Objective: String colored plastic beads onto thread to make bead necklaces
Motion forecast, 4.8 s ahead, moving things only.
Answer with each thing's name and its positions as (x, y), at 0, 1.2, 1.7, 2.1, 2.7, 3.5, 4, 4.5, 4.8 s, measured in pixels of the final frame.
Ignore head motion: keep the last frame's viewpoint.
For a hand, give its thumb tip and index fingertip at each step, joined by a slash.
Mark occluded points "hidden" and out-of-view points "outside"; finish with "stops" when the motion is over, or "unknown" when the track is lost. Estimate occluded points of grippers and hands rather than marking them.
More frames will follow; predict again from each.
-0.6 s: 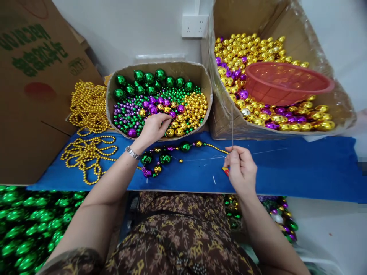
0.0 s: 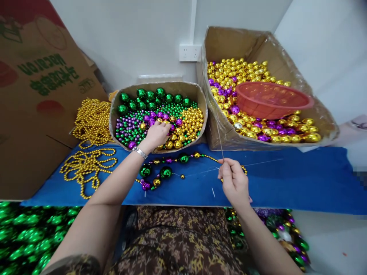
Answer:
long beading needle with thread: (220, 143) (186, 162) (187, 163) (190, 166) (191, 152) (193, 151) (192, 151) (189, 153) (184, 156)
large purple bead: hidden (171, 145) (173, 146) (180, 153) (200, 164) (202, 163) (201, 163) (197, 164) (192, 166)
left hand: (168, 135)/(170, 128) (168, 141)/(170, 138) (172, 146)/(170, 142) (179, 153)/(175, 143) (186, 139)/(187, 135) (187, 138)/(190, 135) (189, 136)/(194, 131) (136, 128)/(134, 127) (139, 130)/(139, 127)
right hand: (224, 164)/(218, 161) (201, 176)/(195, 173) (201, 177)/(196, 173) (200, 176)/(195, 173) (207, 172)/(203, 170) (209, 173)/(205, 170) (208, 172)/(204, 169) (204, 173)/(201, 170) (200, 174)/(196, 172)

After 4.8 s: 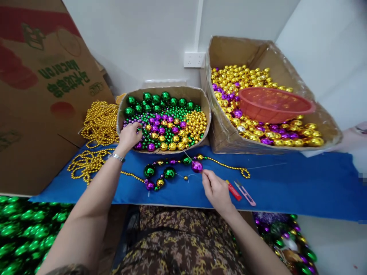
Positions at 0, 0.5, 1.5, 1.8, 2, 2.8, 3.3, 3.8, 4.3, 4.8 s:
small green bead: (139, 128) (175, 150) (185, 153) (195, 157) (196, 155) (193, 158) (195, 158) (195, 157) (193, 159) (189, 160)
purple bead: hidden hidden hidden hidden (176, 129) (177, 141) (175, 130) hidden hidden hidden
large gold bead: hidden hidden hidden hidden hidden hidden (185, 139) (180, 142) (179, 146) (181, 151)
left hand: (145, 131)/(145, 128) (173, 147)/(174, 145) (177, 148)/(176, 141) (175, 134)/(176, 131) (178, 130)/(178, 126) (177, 139)/(177, 134) (185, 147)/(188, 144) (180, 143)/(181, 135) (180, 152)/(183, 140) (184, 154)/(183, 145)

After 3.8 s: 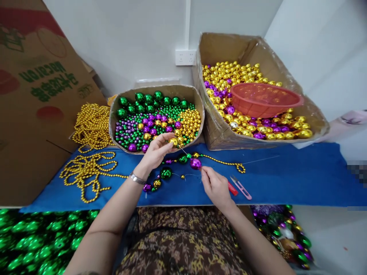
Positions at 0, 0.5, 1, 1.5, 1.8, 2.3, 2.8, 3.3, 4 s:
long beading needle with thread: (185, 152) (184, 155) (183, 157) (184, 164) (184, 163) (185, 163) (191, 156) (186, 160) (181, 161)
large purple bead: (196, 163) (195, 164) (191, 165) (191, 169) (190, 169) (189, 170) (197, 168) (193, 169) (190, 169)
small green bead: (189, 156) (188, 158) (184, 159) (184, 163) (184, 162) (185, 163) (193, 160) (187, 162) (184, 163)
large gold bead: (174, 142) (172, 146) (174, 151) (176, 158) (176, 158) (179, 157) (187, 152) (182, 155) (176, 157)
small purple bead: hidden hidden hidden hidden hidden hidden hidden (138, 132) (164, 146)
left hand: (173, 143)/(175, 135) (174, 152)/(176, 140) (177, 153)/(176, 145) (179, 158)/(179, 151) (182, 159)/(179, 151) (184, 159)/(182, 150) (152, 133)/(151, 130) (140, 136)/(142, 134) (163, 145)/(164, 144)
right hand: (203, 171)/(199, 169) (203, 172)/(199, 168) (199, 172)/(194, 168) (199, 174)/(195, 171) (198, 175)/(192, 172) (193, 172)/(192, 169) (201, 172)/(199, 166) (198, 172)/(196, 166) (197, 172)/(194, 166)

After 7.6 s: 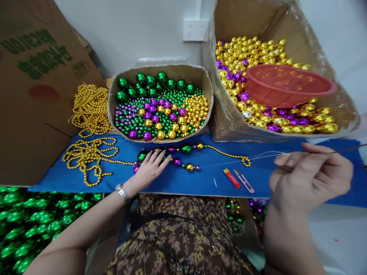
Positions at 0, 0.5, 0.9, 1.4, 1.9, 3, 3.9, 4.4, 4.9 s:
long beading needle with thread: (344, 150) (252, 140) (232, 138) (224, 140) (225, 140) (205, 135) (189, 136) (191, 142) (193, 146)
extra-large green bead: hidden hidden hidden hidden hidden (142, 77) (165, 120) (179, 133) (183, 135)
left hand: (160, 165)/(171, 157) (171, 130)/(172, 124) (175, 119)/(177, 113) (174, 125)/(177, 120) (176, 126)/(178, 121) (158, 83)/(154, 74) (160, 110)/(172, 110) (178, 127)/(183, 123) (186, 138)/(188, 124)
right hand: (319, 152)/(305, 149) (239, 157)/(233, 151) (228, 159)/(222, 154) (224, 161)/(218, 156) (224, 160)/(218, 155) (211, 150)/(205, 146) (202, 147)/(195, 141) (201, 150)/(195, 148) (203, 153)/(197, 151)

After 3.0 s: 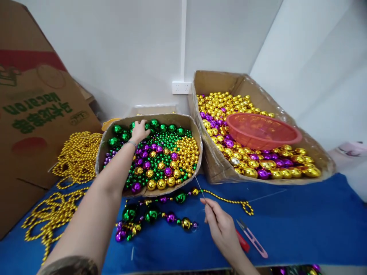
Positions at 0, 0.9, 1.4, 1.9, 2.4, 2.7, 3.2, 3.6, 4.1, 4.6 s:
long beading needle with thread: (200, 187) (183, 189) (185, 196) (188, 200) (192, 205) (196, 183) (193, 185) (187, 190) (195, 197) (196, 200)
extra-large green bead: (138, 126) (157, 174) (171, 189) (176, 192) (186, 199) (203, 195) (202, 199) (197, 201) (198, 206) (201, 220)
small gold bead: hidden hidden hidden hidden hidden (190, 170) (186, 172) (179, 177) (196, 199) (198, 200)
left hand: (152, 130)/(148, 122) (152, 165)/(164, 162) (171, 184)/(176, 176) (179, 197)/(181, 177) (188, 205)/(190, 183) (190, 173)/(191, 168) (185, 170)/(186, 166) (179, 175)/(177, 173) (194, 199)/(193, 197) (193, 194)/(196, 192)
right hand: (208, 207)/(201, 200) (197, 204)/(190, 196) (197, 208)/(190, 204) (200, 210)/(193, 207) (199, 212)/(193, 211) (210, 208)/(208, 217) (210, 213)/(207, 217) (206, 215)/(202, 218) (206, 217)/(203, 217) (203, 209)/(196, 204)

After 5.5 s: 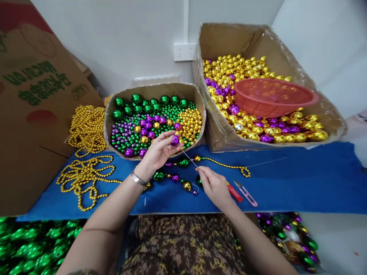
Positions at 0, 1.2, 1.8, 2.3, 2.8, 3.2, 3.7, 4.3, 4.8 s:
long beading needle with thread: (189, 158) (190, 155) (189, 153) (189, 154) (187, 154) (190, 148) (190, 150) stops
large purple bead: (175, 140) (196, 162) (197, 162) (195, 162) (194, 162) (198, 159) (198, 160) stops
small green bead: hidden hidden (174, 137) (174, 135) (179, 142) (192, 151) (192, 152) stops
left hand: (173, 136)/(175, 133) (184, 149)/(184, 144) (168, 138)/(171, 140) (173, 135)/(176, 132) (179, 144)/(178, 140) (180, 130)/(181, 122) (180, 136)/(180, 126) (173, 139)/(178, 139) (180, 146)/(180, 135)

